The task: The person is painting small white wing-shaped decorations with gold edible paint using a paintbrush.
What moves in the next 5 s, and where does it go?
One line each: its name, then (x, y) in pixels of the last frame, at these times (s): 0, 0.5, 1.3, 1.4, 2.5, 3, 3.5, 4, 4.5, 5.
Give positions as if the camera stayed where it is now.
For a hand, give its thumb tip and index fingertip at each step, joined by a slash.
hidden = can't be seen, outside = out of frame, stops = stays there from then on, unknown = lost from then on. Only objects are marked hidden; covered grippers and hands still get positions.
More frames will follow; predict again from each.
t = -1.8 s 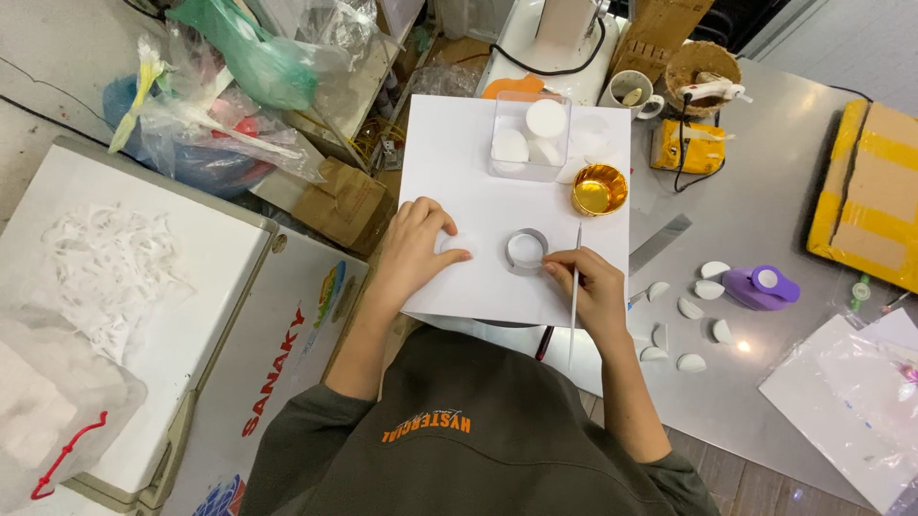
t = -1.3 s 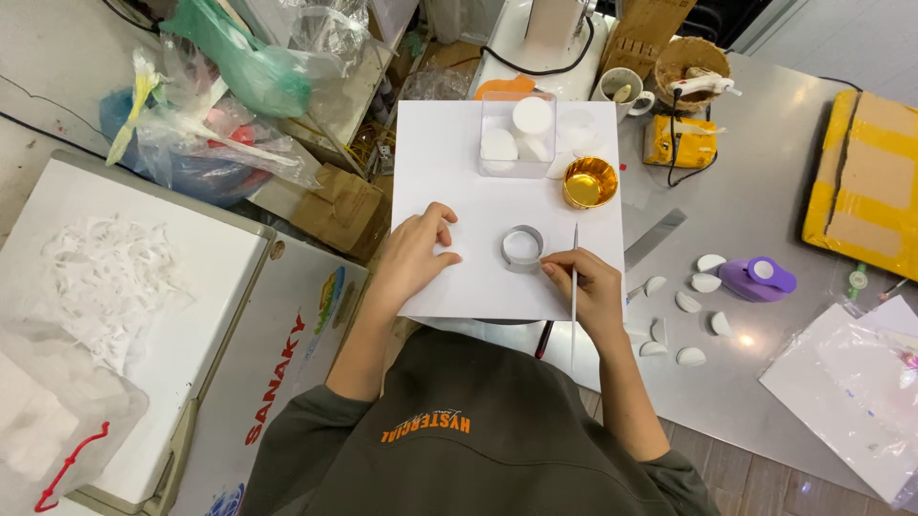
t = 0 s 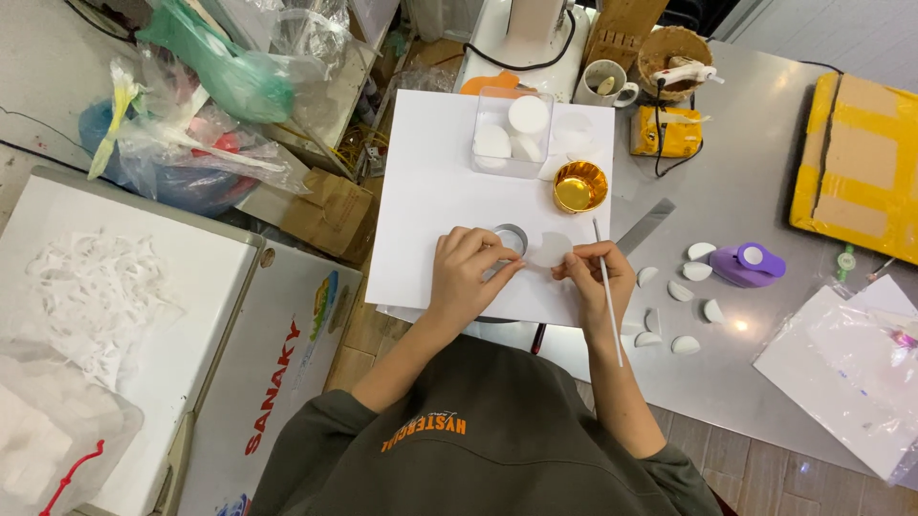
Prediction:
thin white paintbrush: (608, 292) (597, 291) (613, 291) (614, 291) (605, 292) (609, 293) (608, 291) (607, 291) (606, 291) (589, 290)
thin white wafer paper disc: (546, 251) (534, 254) (552, 246) (553, 246) (545, 253) (550, 252) (549, 251) (547, 251) (545, 253) (526, 262)
left hand: (522, 265)/(513, 259) (515, 261)/(507, 259) (499, 239)/(491, 235) (514, 243)/(498, 240) (487, 274)/(501, 271) (525, 283)/(513, 283) (483, 251)/(477, 205) (491, 264)/(503, 266) (510, 266)/(511, 256) (506, 265)/(503, 254)
right hand: (570, 254)/(574, 255) (556, 257)/(560, 252) (569, 252)/(583, 256) (577, 250)/(592, 256) (568, 255)/(583, 259) (573, 253)/(588, 257) (572, 255)/(586, 256) (570, 254)/(585, 255) (568, 256)/(583, 253) (547, 262)/(562, 261)

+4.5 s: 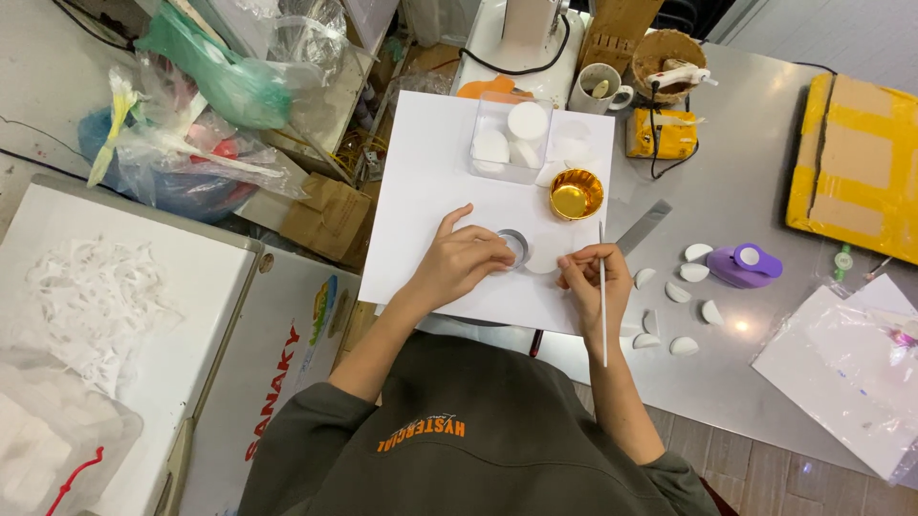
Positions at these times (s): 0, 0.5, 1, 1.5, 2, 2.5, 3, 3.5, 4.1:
thin white paintbrush: (602, 294) (586, 293) (567, 288) (563, 285) (572, 286) (561, 281) (563, 281) (558, 280) (543, 283)
thin white wafer paper disc: (541, 257) (522, 266) (510, 265) stops
left hand: (507, 270)/(507, 261) (503, 270)/(499, 258) (498, 259)/(496, 255) (497, 259)/(499, 250) (508, 270)/(502, 251) (510, 268)/(501, 252) (514, 272)/(501, 250) (513, 266)/(500, 243) (515, 269)/(506, 260)
right hand: (564, 260)/(579, 256) (543, 266)/(558, 264) (525, 265)/(541, 266) (522, 261)/(544, 264) (524, 261)/(549, 265) (524, 263)/(549, 266) (524, 264)/(548, 266) (529, 260)/(545, 261) (518, 270)/(521, 259)

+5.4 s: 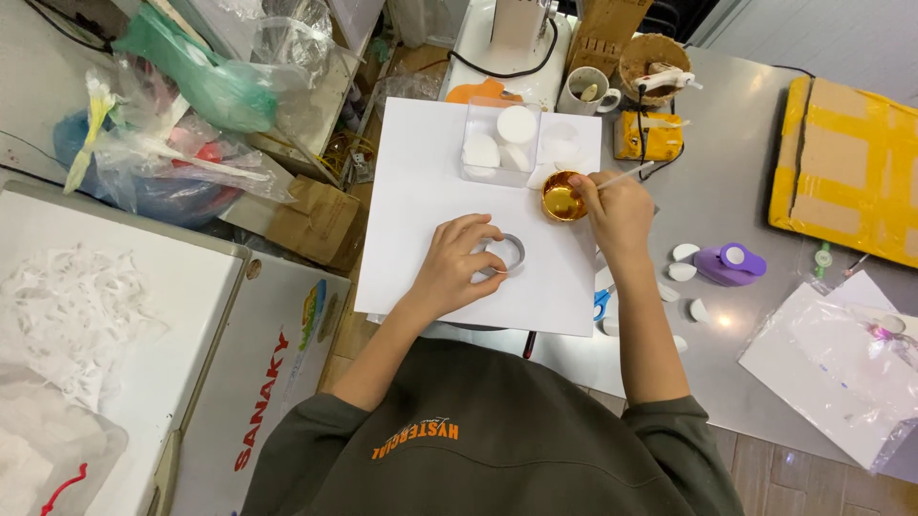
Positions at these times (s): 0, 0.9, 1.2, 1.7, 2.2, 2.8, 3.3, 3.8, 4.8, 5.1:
thin white paintbrush: (610, 182) (652, 217) (588, 262) (578, 262) (574, 260) (539, 272) (544, 282) (538, 274) (592, 266) (571, 276)
thin white wafer paper disc: hidden hidden hidden hidden hidden hidden hidden hidden (542, 254) (526, 266)
left hand: (500, 277)/(494, 273) (500, 277)/(492, 276) (499, 278)/(492, 275) (500, 279)/(493, 276) (499, 279)/(490, 277) (500, 277)/(494, 272) (497, 287)/(493, 282) (505, 191)/(499, 171) (512, 270)/(505, 260) (505, 279)/(499, 277)
right hand: (574, 176)/(582, 187) (589, 205)/(582, 213) (535, 262)/(534, 268) (528, 263)/(527, 269) (523, 260)/(523, 264) (522, 275)/(523, 271) (516, 290)/(521, 282) (514, 288)/(515, 278) (562, 253)/(567, 241) (542, 264)/(547, 257)

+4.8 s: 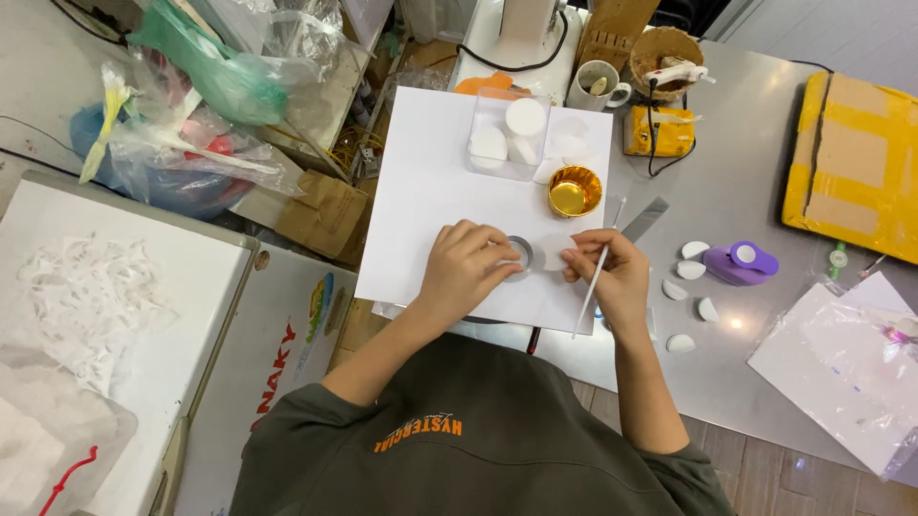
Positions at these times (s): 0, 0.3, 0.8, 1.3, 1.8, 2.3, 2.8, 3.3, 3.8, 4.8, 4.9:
thin white paintbrush: (600, 267) (578, 277) (558, 273) (552, 272) (550, 271) (549, 272) (575, 261) (610, 192) (598, 274) (592, 267) (583, 273)
thin white wafer paper disc: (549, 254) (532, 266) (521, 272) (519, 274) (519, 276) (519, 274) hidden hidden hidden hidden hidden
left hand: (519, 269)/(511, 259) (511, 278)/(505, 276) (506, 279)/(502, 277) (504, 277)/(500, 275) (505, 271)/(497, 259) (516, 281)/(509, 274) (511, 278)/(508, 273) (508, 278)/(502, 273) stops
right hand: (569, 253)/(575, 241) (549, 263)/(554, 257) (531, 269)/(542, 266) (528, 270)/(543, 270) (526, 270)/(542, 270) (527, 272)/(538, 265) (550, 261)/(543, 241) (582, 181)/(589, 200) (554, 269)/(540, 276) (544, 259)/(541, 276) (538, 265)/(537, 268)

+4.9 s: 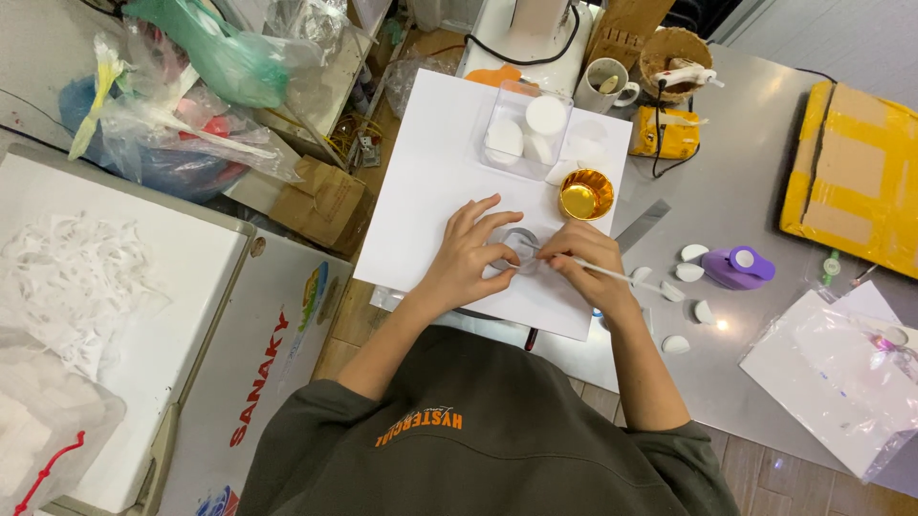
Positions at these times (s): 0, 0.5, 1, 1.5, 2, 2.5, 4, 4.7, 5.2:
thin white paintbrush: (591, 267) (562, 279) (561, 281) (567, 278) (578, 279) (583, 273) (581, 268) (589, 268) (607, 271)
thin white wafer paper disc: hidden hidden hidden hidden hidden hidden hidden (481, 215) (550, 249)
left hand: (510, 273)/(506, 268) (494, 258)/(493, 249) (506, 268)/(498, 261) (510, 267)/(509, 258) (490, 211)/(491, 206) (500, 139)/(490, 130) (449, 212)/(446, 201) (487, 205)/(486, 192) (520, 271)/(513, 260)
right hand: (547, 257)/(545, 260) (522, 273)/(529, 266) (524, 271)/(529, 267) (529, 271)/(535, 265) (532, 267)/(539, 262) (542, 255)/(546, 249) (538, 252)/(545, 247) (546, 244)/(555, 233) (567, 245)/(576, 239)

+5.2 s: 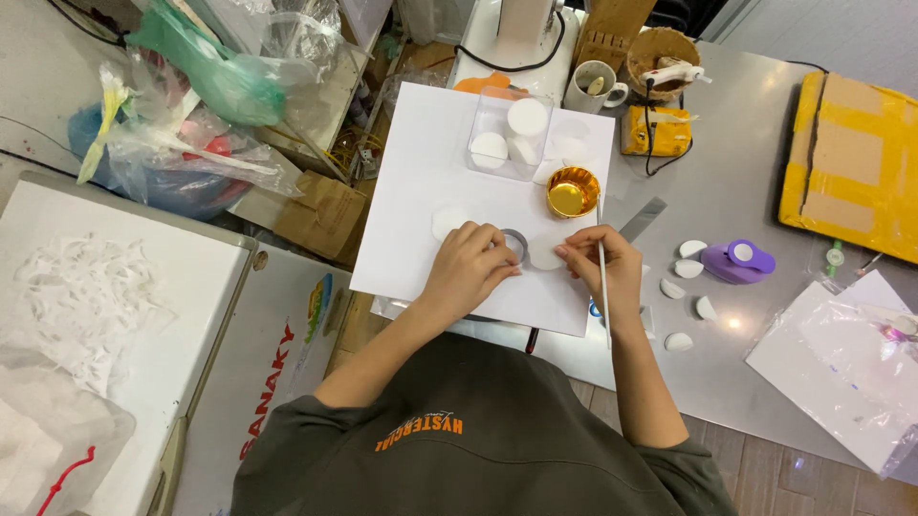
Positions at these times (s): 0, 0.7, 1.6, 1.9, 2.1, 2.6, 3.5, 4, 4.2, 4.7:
thin white paintbrush: (602, 272) (567, 287) (561, 295) (562, 296) (560, 294) (559, 293) (653, 211) (637, 199) (597, 202) (594, 259)
thin white wafer paper disc: (545, 252) (520, 270) (512, 276) (514, 276) (514, 275) (516, 271) hidden hidden hidden hidden
right hand: (562, 248)/(571, 242) (530, 270)/(538, 266) (522, 278)/(530, 269) (524, 275)/(530, 268) (524, 273)/(529, 267) (525, 271)/(531, 261) (637, 181)/(612, 194) (608, 177)/(603, 190) (562, 193)/(579, 193) (537, 260)/(543, 268)

